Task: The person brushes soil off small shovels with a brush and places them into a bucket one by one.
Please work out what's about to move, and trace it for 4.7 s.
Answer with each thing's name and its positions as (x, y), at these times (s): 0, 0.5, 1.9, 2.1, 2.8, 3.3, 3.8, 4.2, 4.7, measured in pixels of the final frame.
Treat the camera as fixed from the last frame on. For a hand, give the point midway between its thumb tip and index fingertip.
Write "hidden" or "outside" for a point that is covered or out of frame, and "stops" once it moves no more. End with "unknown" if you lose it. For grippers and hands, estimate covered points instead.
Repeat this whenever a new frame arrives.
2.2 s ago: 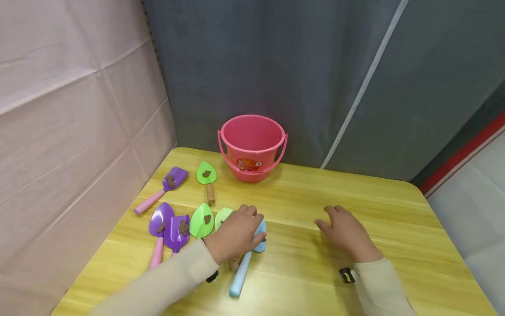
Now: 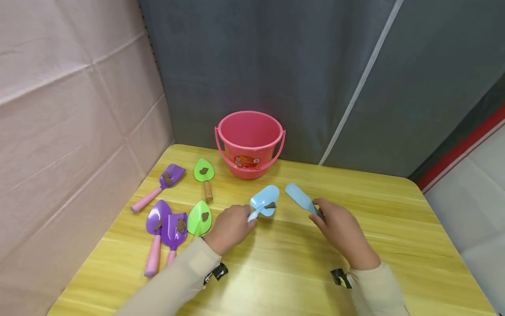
blue cleaning brush: (311, 206) (282, 211) (290, 209) (293, 209) (291, 206) (295, 207) (280, 215) (299, 202) (288, 209)
right hand: (311, 214) (287, 217) (293, 214) (296, 213) (295, 211) (297, 213) (285, 219) (300, 208) (290, 214)

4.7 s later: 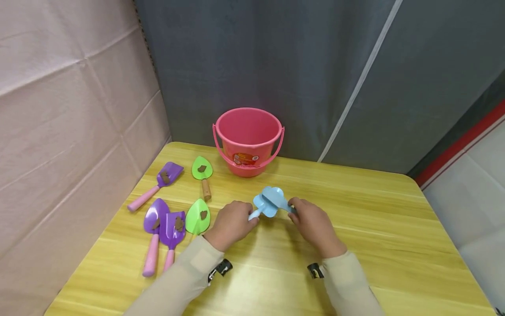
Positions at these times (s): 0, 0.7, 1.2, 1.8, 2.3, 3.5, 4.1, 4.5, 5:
blue cleaning brush: (287, 207) (284, 207) (277, 210) (289, 202) (289, 204) (306, 192) (280, 205) (293, 198) (279, 207)
right hand: (289, 212) (287, 212) (282, 214) (291, 208) (291, 210) (309, 198) (285, 210) (296, 205) (285, 211)

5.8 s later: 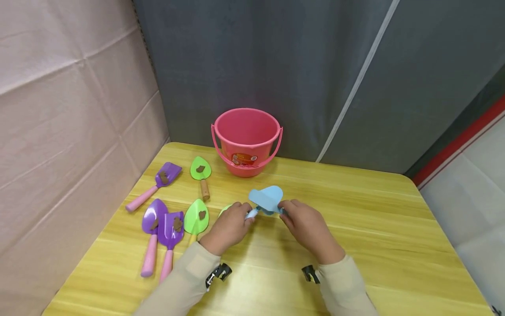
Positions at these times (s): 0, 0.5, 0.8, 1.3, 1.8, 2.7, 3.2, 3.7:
light blue toy shovel: (253, 212) (255, 210) (254, 211) (253, 211) (252, 212) (253, 211) (253, 211) (250, 192)
blue cleaning brush: (275, 209) (297, 196) (276, 207) (292, 197) (291, 200) (295, 197) (283, 203) (301, 196)
left hand: (252, 218) (252, 218) (252, 218) (251, 219) (251, 219) (250, 219) (251, 218) (247, 200)
right hand: (281, 214) (299, 203) (282, 211) (295, 203) (293, 206) (297, 206) (287, 210) (303, 202)

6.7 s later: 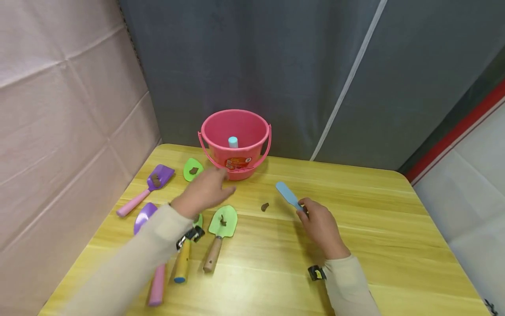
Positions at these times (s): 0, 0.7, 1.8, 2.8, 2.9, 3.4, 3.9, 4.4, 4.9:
blue cleaning brush: (296, 204) (294, 205) (273, 212) (282, 207) (283, 206) (292, 204) (274, 212) (283, 205) (293, 203)
pale green shovel with wooden handle: (219, 236) (220, 238) (252, 213) (250, 215) (250, 215) (250, 219) stops
left hand: (229, 185) (215, 255) (246, 221) (246, 222) stops
right hand: (298, 210) (296, 212) (278, 218) (286, 214) (286, 213) (294, 209) (279, 217) (288, 212) (294, 209)

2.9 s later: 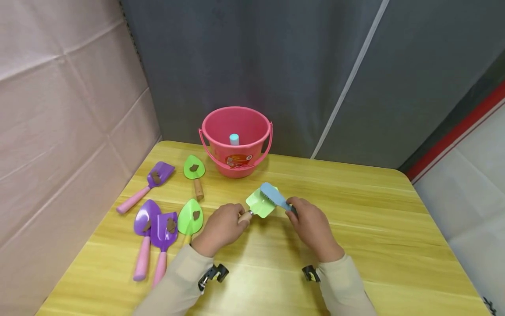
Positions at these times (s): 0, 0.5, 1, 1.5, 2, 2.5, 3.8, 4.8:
blue cleaning brush: (284, 204) (293, 202) (275, 210) (284, 203) (294, 201) (269, 213) (285, 204) (275, 210)
right hand: (287, 211) (295, 207) (280, 215) (289, 210) (295, 208) (274, 218) (288, 211) (279, 216)

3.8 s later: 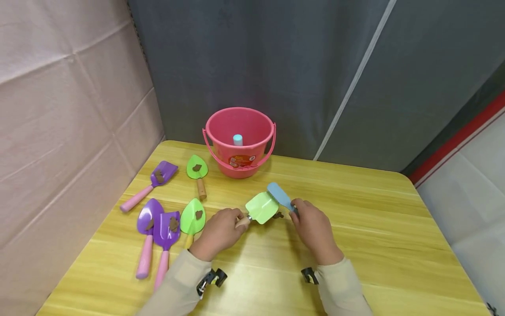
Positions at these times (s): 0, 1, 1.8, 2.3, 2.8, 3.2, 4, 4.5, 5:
blue cleaning brush: (288, 205) (277, 211) (278, 211) (286, 207) (297, 203) (298, 203) (296, 202) (274, 209) (287, 202)
pale green shovel with wooden handle: (249, 218) (249, 217) (251, 217) (251, 218) (246, 214) (243, 208) (245, 213) (248, 215) (249, 217)
right hand: (290, 212) (281, 217) (283, 217) (290, 214) (300, 209) (300, 210) (298, 208) (277, 216) (291, 208)

